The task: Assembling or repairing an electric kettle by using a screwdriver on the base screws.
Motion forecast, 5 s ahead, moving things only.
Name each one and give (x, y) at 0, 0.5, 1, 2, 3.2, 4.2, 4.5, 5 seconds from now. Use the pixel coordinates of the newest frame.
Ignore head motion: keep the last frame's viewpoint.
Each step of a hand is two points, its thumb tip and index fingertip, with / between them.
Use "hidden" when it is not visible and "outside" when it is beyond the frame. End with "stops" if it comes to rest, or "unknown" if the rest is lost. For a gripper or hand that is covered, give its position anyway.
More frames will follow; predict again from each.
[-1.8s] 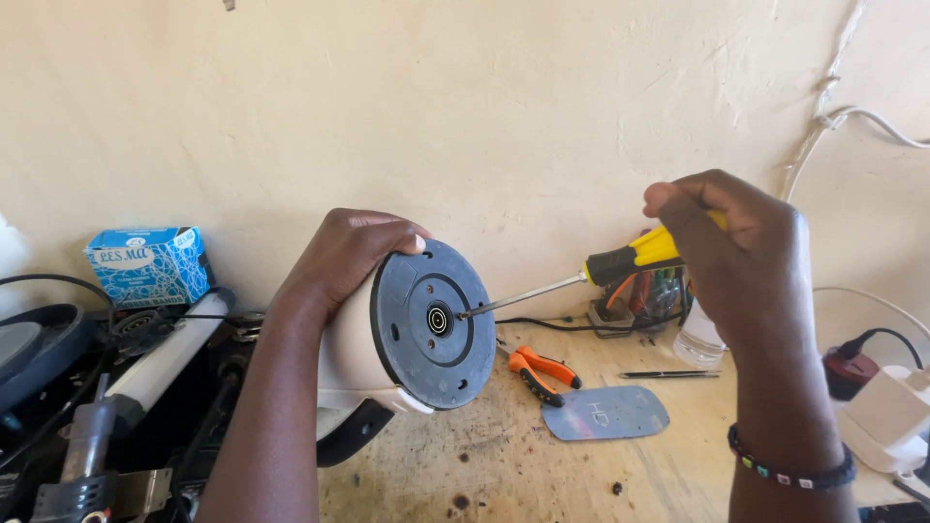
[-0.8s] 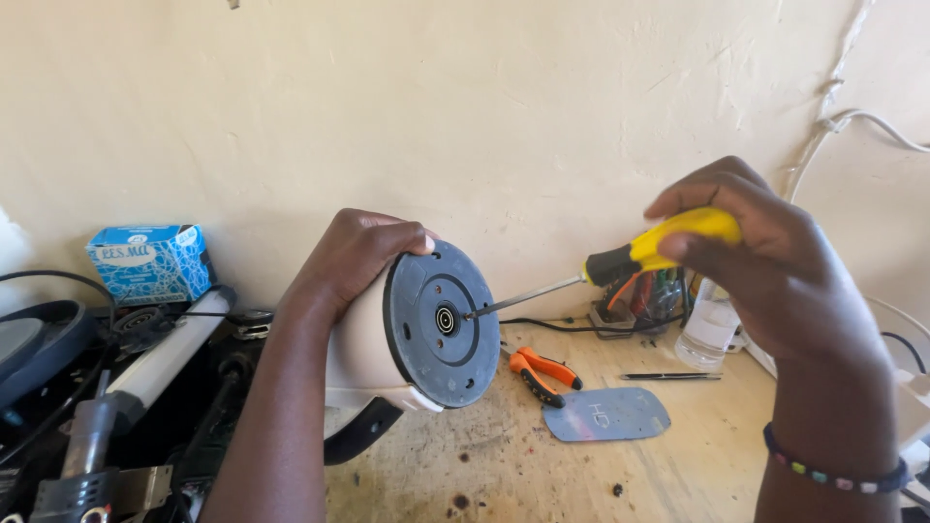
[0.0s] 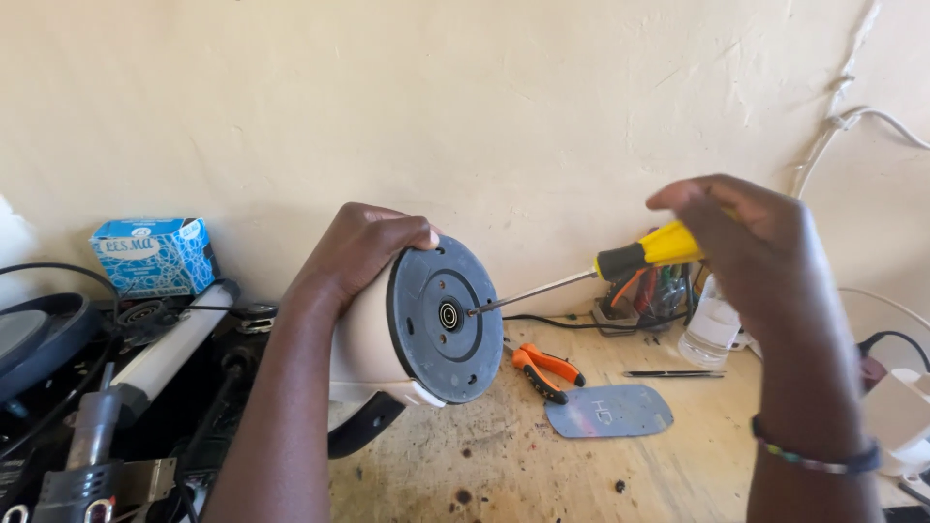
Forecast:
left hand: (429, 238)/(442, 253) (428, 238)/(439, 254) (429, 238)/(442, 252) (432, 240)/(442, 253) (430, 242)/(422, 264) (430, 241)/(401, 259) (432, 241)/(442, 255) (433, 239)/(423, 261)
right hand: (675, 202)/(649, 212) (666, 227)/(652, 222) (672, 260)/(650, 212) (667, 229)/(652, 216) (666, 224)/(646, 252) (661, 258)/(636, 217) (665, 231)/(642, 244) (658, 230)/(647, 223)

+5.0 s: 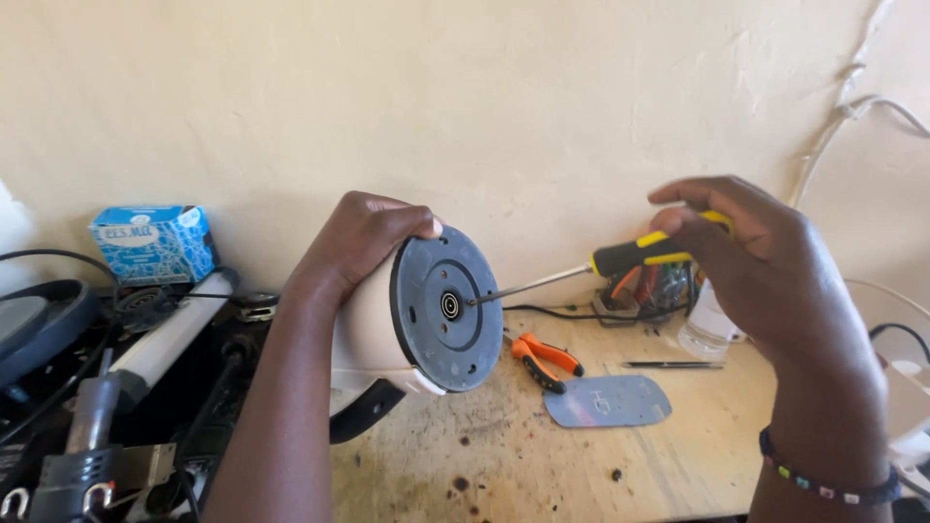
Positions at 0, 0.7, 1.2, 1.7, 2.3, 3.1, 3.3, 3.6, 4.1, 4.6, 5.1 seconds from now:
white electric kettle: (404, 323) (405, 357) (412, 357) (413, 362) stops
yellow and black screwdriver: (613, 260) (622, 345) (621, 361) (623, 340) (628, 357) (627, 344) (628, 350) (623, 361) (637, 355) (651, 353) (647, 357)
left hand: (433, 227)/(423, 249) (516, 276)/(487, 287) (526, 270)/(476, 309) (524, 280)/(489, 281) (525, 281)/(489, 274) stops
right hand: (660, 218)/(649, 211) (629, 363)/(617, 332) (622, 395)/(610, 357) (614, 349)/(622, 323) (612, 376)/(627, 351) (625, 359)/(634, 330) (618, 368)/(640, 345) (616, 362)/(620, 363) (651, 363)/(640, 337) (662, 363)/(656, 335) (663, 360)/(656, 341)

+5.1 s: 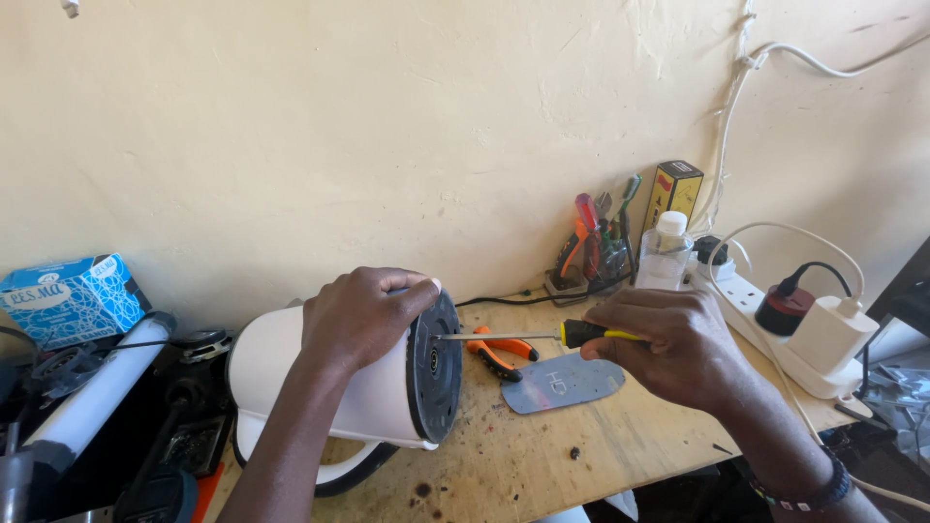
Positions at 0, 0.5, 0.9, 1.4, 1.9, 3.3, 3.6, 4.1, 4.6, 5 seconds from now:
left hand: (441, 276)/(417, 274) (438, 278)/(416, 273) (440, 278)/(416, 274) (441, 277)/(415, 274) (438, 279)/(419, 277) (435, 290)/(435, 287) (447, 280)/(427, 277) (446, 281)/(423, 276) stops
right hand: (589, 335)/(580, 317) (591, 336)/(578, 316) (589, 338)/(578, 320) (589, 338)/(577, 318) (585, 337)/(574, 315) (575, 335)/(583, 360) (585, 341)/(583, 315) (587, 336)/(572, 316) (583, 338)/(581, 306) (586, 358)/(566, 318)

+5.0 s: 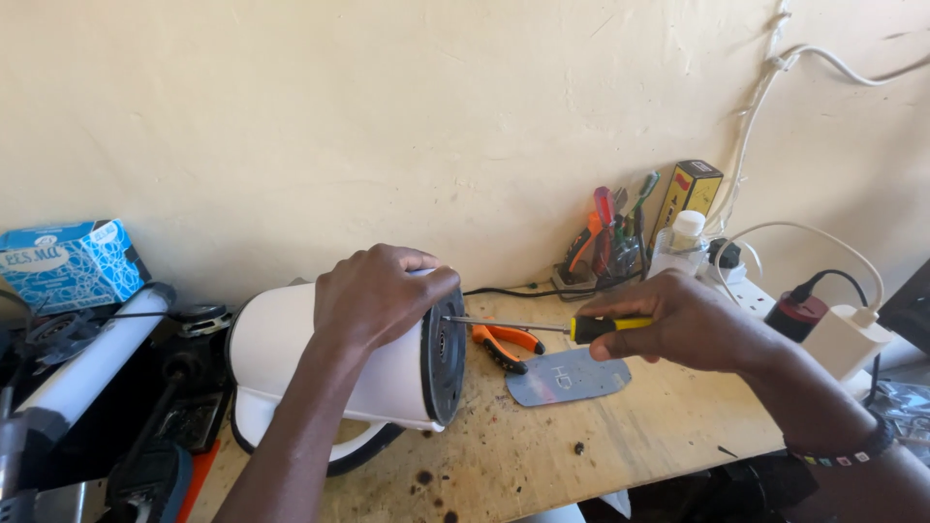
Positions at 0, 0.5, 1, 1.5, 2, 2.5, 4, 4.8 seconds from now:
white electric kettle: (353, 359) (355, 357) (356, 357) (354, 359) (353, 359) (352, 363) (345, 364) (358, 330)
yellow and black screwdriver: (581, 328) (587, 374) (583, 377) (583, 374) (583, 378) (580, 382) (640, 354) (640, 354)
left hand: (456, 270)/(429, 263) (449, 274)/(445, 277) (448, 276)/(446, 276) (451, 278)/(446, 278) (456, 275)/(433, 266) (446, 282)/(443, 279) (370, 248)/(382, 256) (245, 307)/(220, 301)
right hand: (597, 354)/(577, 313) (602, 396)/(587, 354) (595, 397)/(580, 357) (594, 401)/(582, 358) (589, 397)/(595, 373) (575, 408)/(595, 375) (428, 237)/(419, 267) (430, 263)/(390, 286)

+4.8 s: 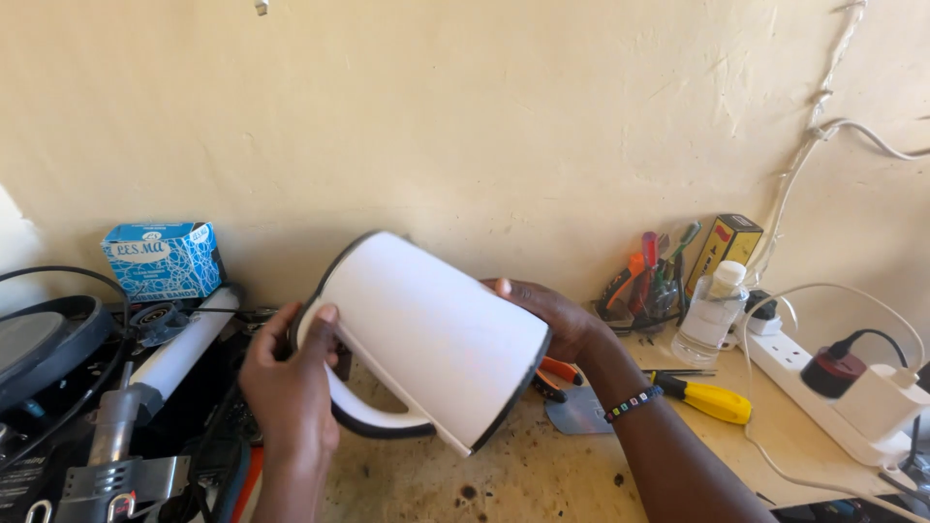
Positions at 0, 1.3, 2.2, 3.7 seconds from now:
white electric kettle: (423, 341) (423, 321) (426, 329) (425, 320)
left hand: (328, 310)/(302, 303) (435, 345)/(391, 314) (322, 278)/(352, 301) (372, 239)/(364, 241)
right hand: (498, 285)/(450, 304) (483, 280)/(456, 298) (494, 284)/(473, 304) (497, 285)/(469, 275)

